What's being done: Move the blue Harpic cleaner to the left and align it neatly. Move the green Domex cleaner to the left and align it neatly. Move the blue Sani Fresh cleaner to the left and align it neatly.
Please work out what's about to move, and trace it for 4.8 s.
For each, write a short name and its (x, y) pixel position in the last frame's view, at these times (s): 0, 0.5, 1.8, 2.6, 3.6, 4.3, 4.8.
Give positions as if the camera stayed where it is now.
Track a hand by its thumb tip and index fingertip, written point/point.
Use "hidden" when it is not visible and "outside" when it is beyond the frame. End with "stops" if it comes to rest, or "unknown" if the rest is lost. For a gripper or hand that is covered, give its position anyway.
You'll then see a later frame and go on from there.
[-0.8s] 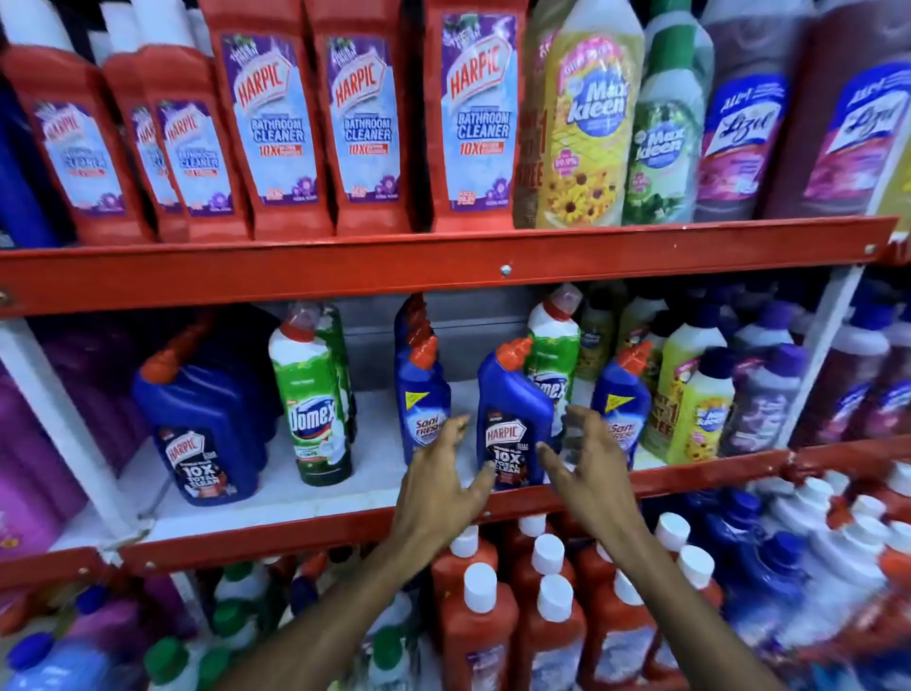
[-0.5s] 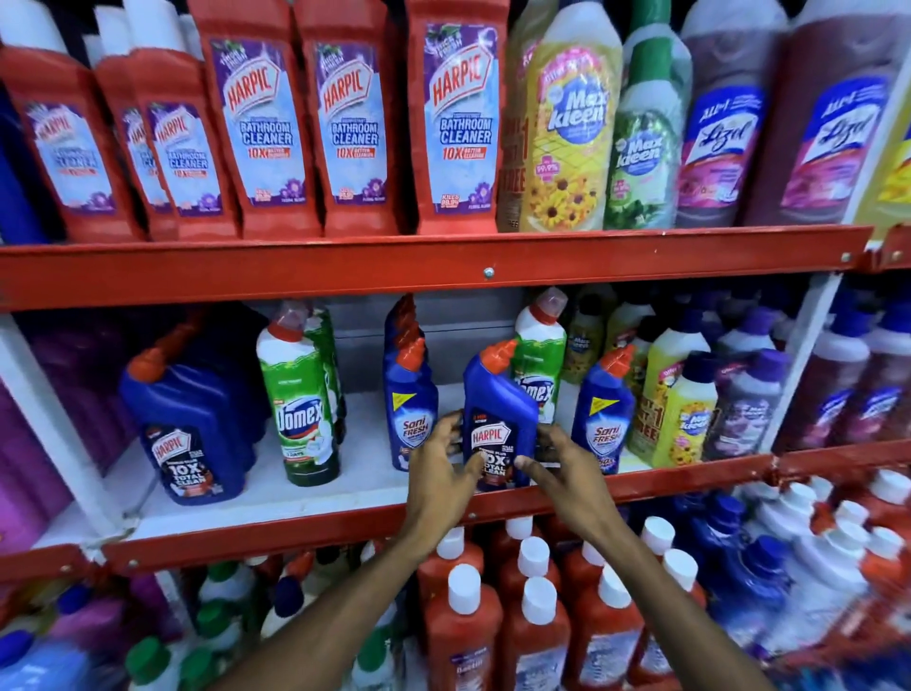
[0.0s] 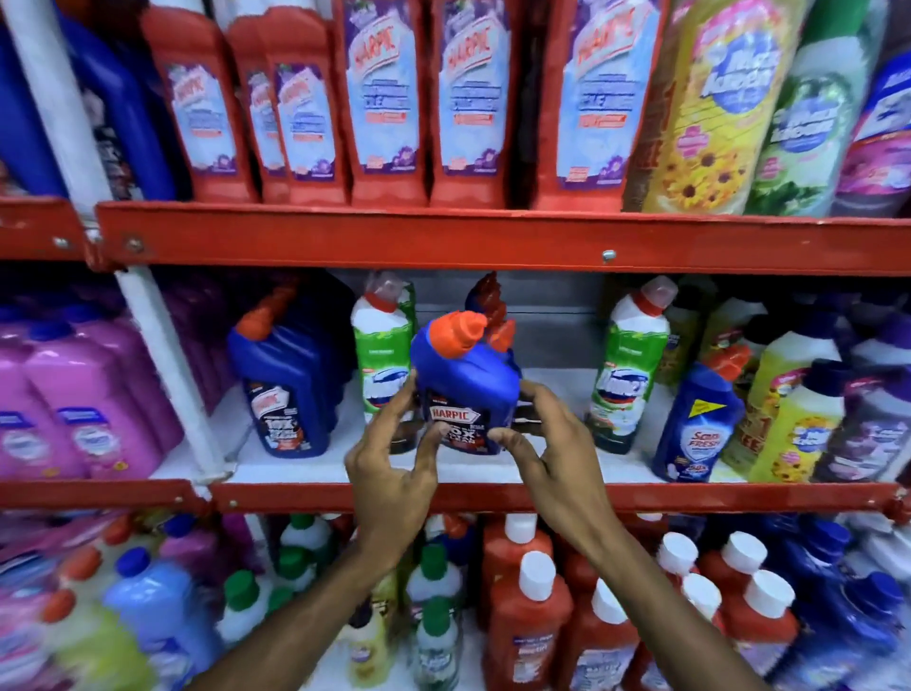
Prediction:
blue Harpic bottle with orange cap: (464, 388) (253, 401) (259, 413) stops
green Domex bottle: (629, 370) (629, 370) (629, 370) (627, 364) (389, 386) (381, 388) (381, 388)
left hand: (447, 424)/(410, 373) (232, 439)/(195, 397) (536, 467)/(519, 389) (603, 412)/(598, 378) (382, 432)/(373, 394) (419, 464)/(400, 395) (598, 500)/(602, 411)
right hand: (494, 425)/(504, 385) (287, 435)/(303, 401) (613, 474)/(617, 401) (626, 427)/(647, 391) (406, 423)/(415, 390) (483, 448)/(499, 382) (666, 480)/(698, 415)

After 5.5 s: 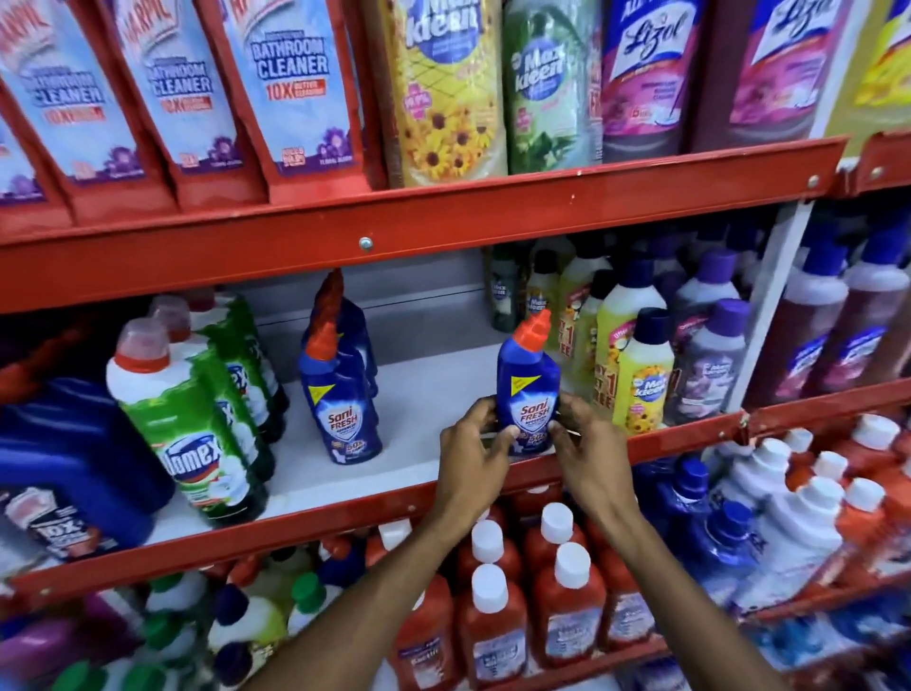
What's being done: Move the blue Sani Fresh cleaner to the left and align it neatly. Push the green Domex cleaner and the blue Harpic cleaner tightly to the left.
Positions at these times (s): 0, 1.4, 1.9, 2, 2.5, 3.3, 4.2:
blue Sani Fresh bottle: (528, 389) (338, 428) stops
left hand: (512, 429)/(511, 404) (299, 445)/(343, 430) (288, 449)/(295, 426) (254, 473)/(270, 439) (116, 510)/(149, 466) (145, 486)/(189, 454) outside/(30, 490)
right hand: (558, 428)/(543, 392) (367, 434)/(351, 423) (383, 433)/(386, 402) (389, 444)/(384, 416) (236, 466)/(261, 441) (231, 459)/(234, 450) (104, 500)/(98, 475)

